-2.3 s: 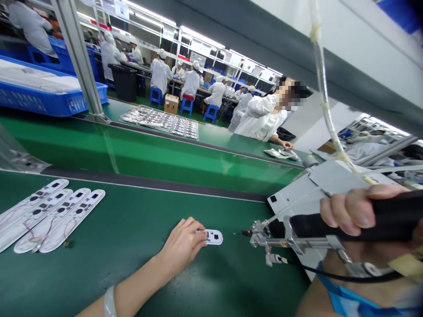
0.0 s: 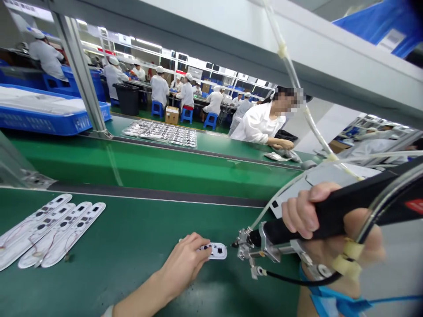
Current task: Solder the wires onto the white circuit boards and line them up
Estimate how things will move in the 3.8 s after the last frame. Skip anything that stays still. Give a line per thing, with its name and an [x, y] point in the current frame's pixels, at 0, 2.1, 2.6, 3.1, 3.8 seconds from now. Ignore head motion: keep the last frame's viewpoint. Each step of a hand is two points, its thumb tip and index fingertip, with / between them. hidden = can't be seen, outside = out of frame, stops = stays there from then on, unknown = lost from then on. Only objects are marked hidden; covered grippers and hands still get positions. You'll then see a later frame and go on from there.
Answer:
black electric screwdriver with metal feeder tip: [327, 214] [319, 218] [371, 237] [381, 246] [379, 248]
left hand: [206, 255]/[212, 254] [207, 254]/[211, 258] [225, 245]/[228, 250] [298, 277]/[296, 255] [293, 277]/[293, 258]
right hand: [357, 208]/[318, 201] [368, 209]/[325, 194] outside/[390, 204] outside/[382, 214] unknown

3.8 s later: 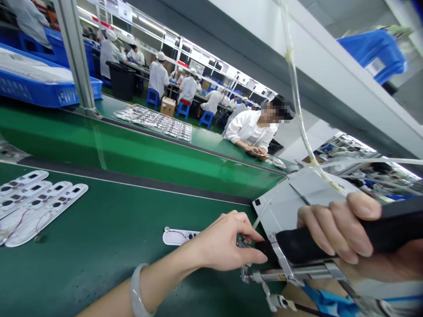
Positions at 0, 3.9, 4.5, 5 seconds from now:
black electric screwdriver with metal feeder tip: [344, 238] hidden hidden [358, 234]
left hand: [270, 263]/[271, 247] [206, 218]/[203, 220] [206, 210]/[205, 217] [203, 211]/[203, 217]

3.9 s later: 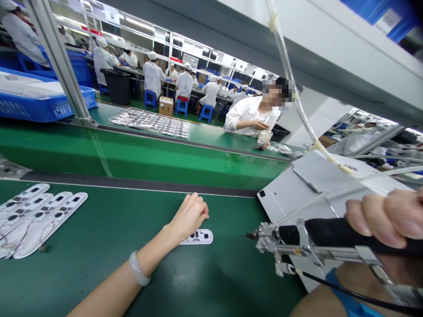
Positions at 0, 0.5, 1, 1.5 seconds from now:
black electric screwdriver with metal feeder tip: hidden hidden [372, 223] [363, 216]

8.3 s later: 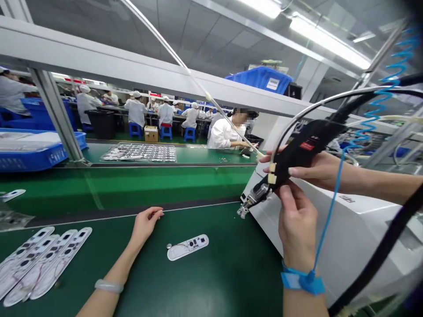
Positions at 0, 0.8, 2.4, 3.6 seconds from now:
black electric screwdriver with metal feeder tip: [291, 160] [251, 181] [214, 189] [199, 192]
left hand: [162, 210]/[163, 210] [173, 218]/[176, 217] [188, 253]/[193, 250] [188, 255]/[193, 252]
right hand: [282, 185]/[279, 176] [284, 176]/[266, 163] [241, 180]/[238, 175] [227, 183]/[225, 182]

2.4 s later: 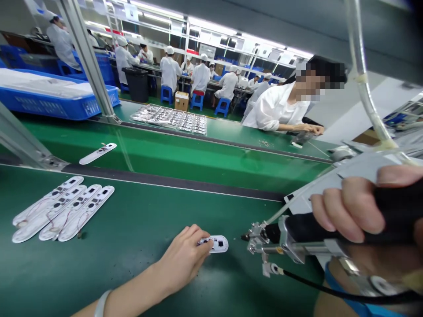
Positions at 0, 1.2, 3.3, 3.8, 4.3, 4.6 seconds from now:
black electric screwdriver with metal feeder tip: [347, 222] [289, 212] hidden hidden hidden hidden
white oval circuit board with wires: [98, 153] [98, 153] [169, 165] [174, 190] [171, 210] [175, 222]
left hand: [208, 248]/[215, 246] [208, 249]/[214, 246] [172, 166]/[169, 158] [169, 194]/[172, 188] [168, 209]/[173, 201] [170, 219]/[177, 211]
right hand: outside/[379, 186] [365, 204]/[324, 190] unknown

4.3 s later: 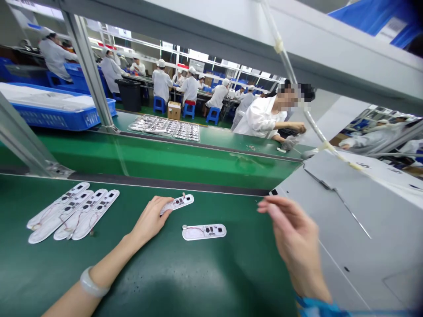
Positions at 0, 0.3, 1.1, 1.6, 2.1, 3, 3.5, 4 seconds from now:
white oval circuit board with wires: [176, 204] [180, 213] [191, 217] [195, 224] [176, 209] [170, 206] stops
left hand: [170, 208]/[174, 201] [173, 216]/[179, 209] [180, 223]/[190, 214] [187, 232]/[195, 223] [173, 216]/[179, 206] [197, 242]/[195, 246] [196, 240]/[194, 245] [195, 241]/[189, 250]
right hand: [271, 209]/[268, 201] [219, 204]/[220, 205] [210, 214]/[207, 210] [212, 217]/[209, 214] [212, 214]/[213, 216] [195, 236]/[200, 242] stops

